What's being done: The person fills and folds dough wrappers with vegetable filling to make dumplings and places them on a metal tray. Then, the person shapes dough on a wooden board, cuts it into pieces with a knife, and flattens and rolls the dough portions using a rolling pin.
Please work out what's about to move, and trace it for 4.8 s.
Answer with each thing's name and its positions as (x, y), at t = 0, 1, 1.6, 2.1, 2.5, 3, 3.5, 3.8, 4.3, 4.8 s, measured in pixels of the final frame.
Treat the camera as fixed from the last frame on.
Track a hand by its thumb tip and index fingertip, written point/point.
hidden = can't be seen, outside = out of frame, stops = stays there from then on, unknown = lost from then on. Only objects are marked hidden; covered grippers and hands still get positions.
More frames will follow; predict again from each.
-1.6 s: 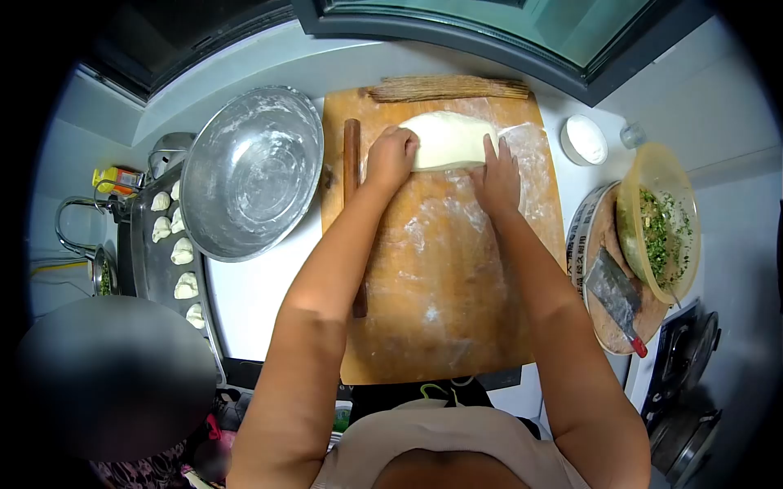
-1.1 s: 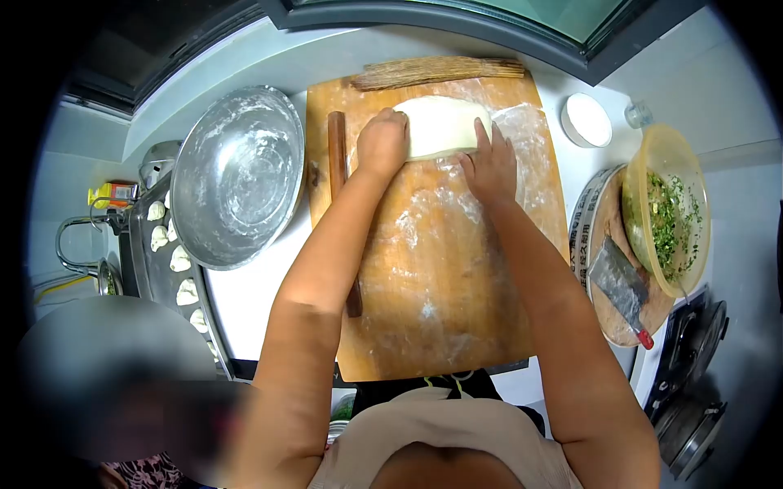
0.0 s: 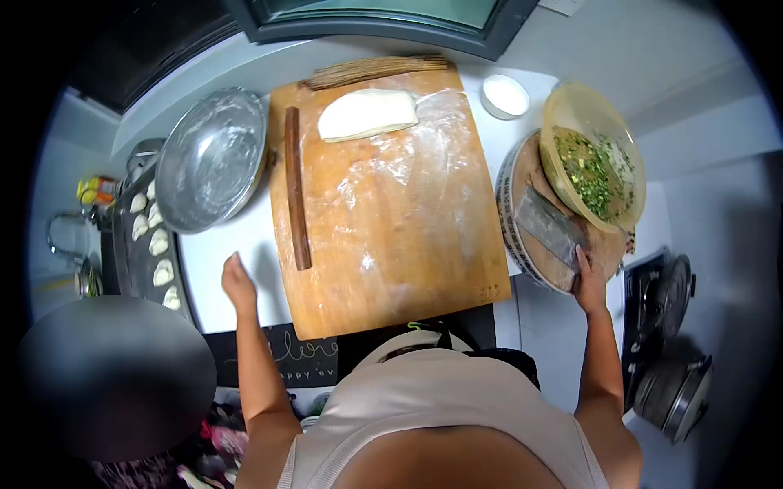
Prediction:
cleaver with red handle: (553, 229) (382, 97) (381, 104) (379, 130) (394, 100) (389, 120) (420, 152) (536, 229) (558, 226) hidden
long dough portion: (368, 125) (368, 125) (368, 125) (363, 143) (372, 142) (378, 143) (394, 194) (405, 209) (396, 213) (392, 220)
left hand: (233, 255)/(240, 260) (323, 109)/(321, 105) (340, 108)/(338, 108) (338, 154)/(318, 137) (359, 168)/(342, 139) (369, 165)/(353, 140) (395, 210)/(380, 171) (407, 231)/(412, 200) (379, 233)/(384, 202) (374, 250)/(362, 221)
right hand: (582, 277)/(581, 248) (389, 95)/(397, 91) (397, 102)/(405, 99) (405, 121)/(415, 115) (432, 101)/(443, 96) (424, 118)/(430, 113) (468, 198)/(467, 176) (550, 278)/(560, 253) (573, 269)/(581, 251) (496, 91)/(492, 89)

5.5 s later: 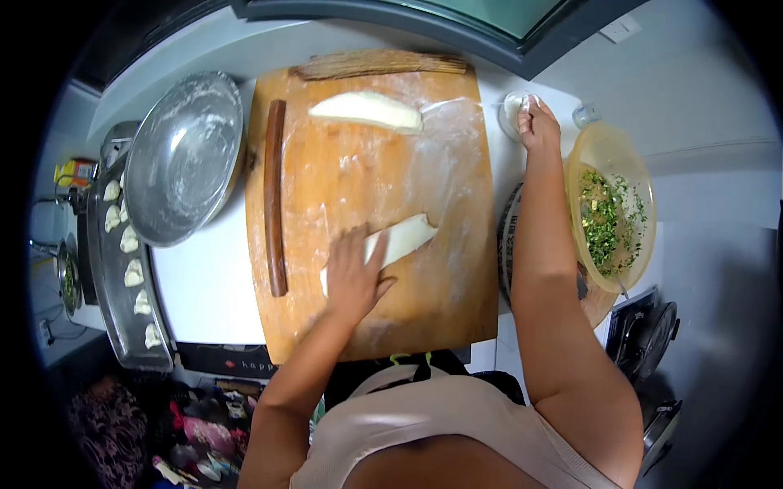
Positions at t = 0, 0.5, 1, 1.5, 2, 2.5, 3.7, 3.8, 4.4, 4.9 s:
long dough portion: (385, 247) (341, 214) (386, 212) (411, 279) (396, 256) (383, 230) (392, 225) (390, 210) (392, 236) (409, 261)
left hand: (392, 276)/(383, 234) (342, 194)/(337, 198) (389, 245)/(385, 206) (423, 316)/(414, 277) (402, 280)/(382, 233) (379, 253)/(361, 204) (377, 239)/(330, 195) (374, 234)/(334, 189) (367, 274)/(354, 246) (368, 302)/(351, 280)
right hand: (529, 101)/(529, 95) (371, 245)/(375, 208) (401, 276)/(395, 254) (419, 302)/(428, 265) (399, 264)/(392, 230) (405, 221)/(398, 190) (350, 207)/(345, 179) (344, 197)/(338, 169) (401, 239)/(406, 207) (526, 299)/(532, 284)

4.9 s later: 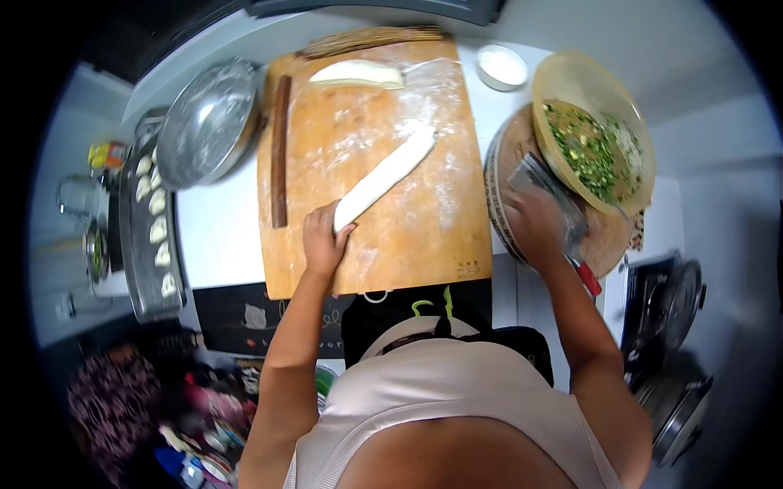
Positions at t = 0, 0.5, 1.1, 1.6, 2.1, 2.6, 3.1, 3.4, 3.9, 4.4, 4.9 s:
cleaver with red handle: (557, 208) (551, 204) (349, 214) (349, 215) (351, 199) (351, 192) (378, 184) (364, 168) (394, 167) (416, 147) (397, 130)
long dough portion: (384, 178) (369, 190) (353, 192) (363, 186) (366, 178) (380, 172) (391, 163) (398, 155) (403, 153) hidden hidden
small dough piece: hidden hidden hidden hidden hidden (348, 198) (322, 186) stops
small dough piece: hidden hidden hidden hidden hidden hidden hidden (348, 168) (328, 161) stops
small dough piece: hidden hidden hidden hidden hidden hidden hidden hidden hidden (410, 161) (395, 151)
left hand: (354, 226)/(337, 202) (347, 235)/(327, 215) (337, 239)/(318, 216) (347, 231)/(332, 212) (346, 225)/(335, 202) (347, 210)/(337, 192) (377, 204)/(365, 179) (345, 174)/(338, 156) (390, 183)/(380, 163) (414, 171)/(400, 147) (380, 147)/(378, 128)
right hand: (505, 213)/(509, 196) (571, 261)/(575, 232) (391, 255)/(399, 253) (384, 259)/(391, 258) (391, 250)/(398, 250) (390, 232)/(392, 226) (420, 229)/(423, 225) (405, 206)/(409, 202) (432, 210)/(433, 204) (461, 195)/(462, 185) (438, 171)/(440, 168)

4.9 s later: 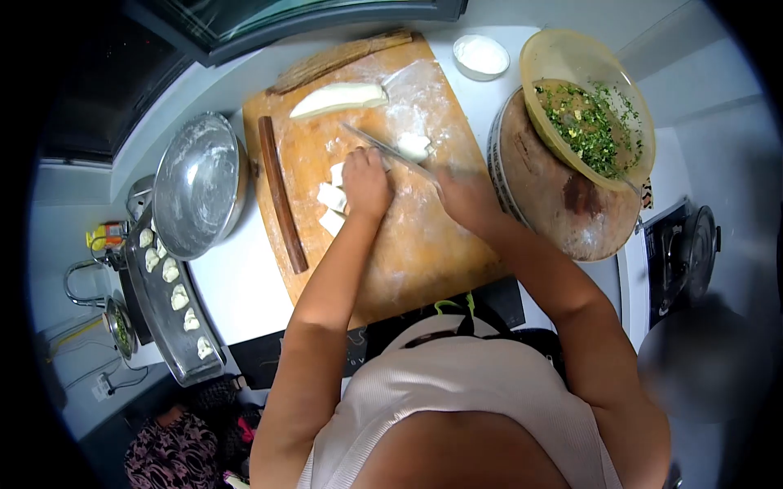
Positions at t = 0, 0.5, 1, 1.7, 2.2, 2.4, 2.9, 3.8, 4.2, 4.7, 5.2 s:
cleaver with red handle: (395, 154) (526, 209) (549, 196) stops
small dough piece: (397, 171) (380, 165) (363, 159) (363, 159) (363, 159) (363, 159) (381, 160) (409, 161) (395, 204) (386, 243) (400, 206)
small dough piece: (414, 145) (387, 121) (409, 192) (419, 183) (408, 175) (413, 181) (417, 116) (402, 96) stops
left hand: (381, 171)/(375, 152) (383, 129)/(382, 116) (412, 201)/(405, 177) (426, 190)/(413, 166) (371, 268)/(362, 245) (364, 234)/(353, 207) (385, 171)/(373, 149) (415, 170)/(402, 150) (401, 213)/(386, 190) (393, 252)/(379, 229) (404, 218)/(385, 191)
right hand: (446, 185)/(446, 181) (569, 262)/(567, 233) (586, 234)/(587, 210) (426, 174)/(426, 153) (379, 175)/(379, 137) (400, 160)/(403, 134) (416, 119)/(427, 104) (471, 55)/(474, 53) (471, 45)/(476, 43) (376, 168)/(370, 164) (410, 188)/(411, 171)

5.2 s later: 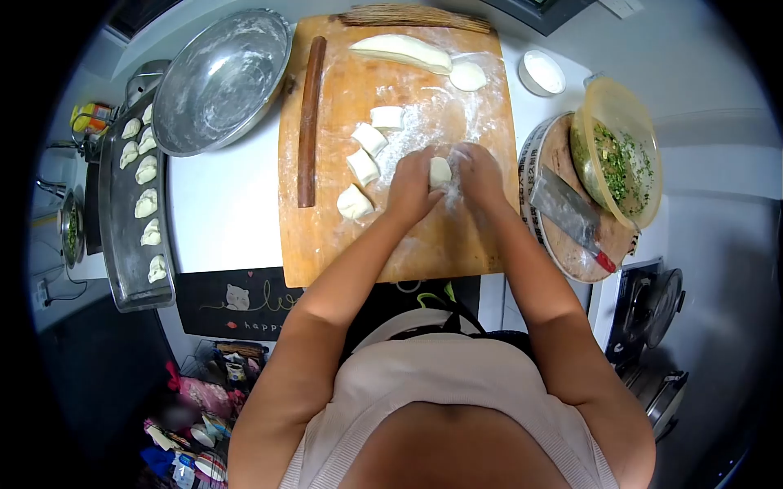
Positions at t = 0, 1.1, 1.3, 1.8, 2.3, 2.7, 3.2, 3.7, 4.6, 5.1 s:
small dough piece: (369, 138) (369, 138) (369, 138) (369, 138) (369, 138) (369, 138) (369, 138) (369, 138) (429, 133) (432, 169)
small dough piece: (387, 117) (387, 117) (387, 117) (393, 115) (424, 140) (425, 175) (411, 169) (414, 180) (463, 175) (467, 171)
small dough piece: (439, 172) (434, 158) (438, 161) (429, 159) (472, 106) stops
left hand: (440, 184)/(434, 152) (351, 232)/(353, 215) (354, 228)/(354, 211) (401, 125)/(381, 107) (419, 146)/(424, 118) (421, 182)/(424, 157) (385, 208)/(372, 175) (363, 209)/(353, 181) (426, 144)/(428, 122) (429, 181)/(431, 157)
right hand: (454, 158)/(459, 144) (429, 174)/(433, 156) (407, 156)/(421, 121) (428, 161)/(445, 134) (474, 115)/(487, 108) (448, 145)/(448, 138) (410, 180)/(405, 157) (383, 190)/(398, 139) (469, 174)/(472, 162) (464, 166)/(469, 140)

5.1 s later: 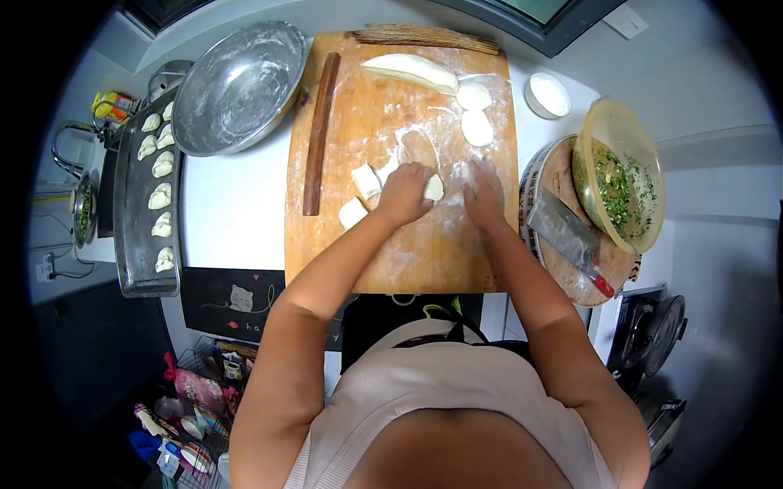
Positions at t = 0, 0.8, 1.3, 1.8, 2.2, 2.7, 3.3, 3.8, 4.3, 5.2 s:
small dough piece: (352, 214) (352, 214) (352, 214) (352, 214) (352, 214) (352, 214) (352, 214) (350, 214) (357, 179) (393, 171)
small dough piece: (366, 182) (366, 182) (368, 181) (395, 139) (442, 129) (374, 176) (393, 187) (392, 193) (391, 199) (435, 147)
small dough piece: (432, 187) (409, 199) (389, 205) (428, 227) (443, 228) (448, 227) (453, 216) stops
left hand: (429, 198)/(432, 175) (361, 225)/(351, 201) (368, 191)/(363, 164) (400, 151)/(392, 124) (440, 139)/(443, 118) (371, 185)/(379, 164) (363, 206)/(350, 176) (364, 230)/(347, 196) (363, 187)/(353, 164) (425, 177)/(410, 135)
right hand: (464, 185)/(470, 160) (406, 209)/(406, 177) (382, 215)/(384, 168) (429, 221)/(433, 207) (455, 224)/(455, 209) (457, 216)/(456, 200) (389, 196)/(386, 168) (365, 199)/(362, 165) (397, 205)/(400, 182) (436, 143)/(451, 132)

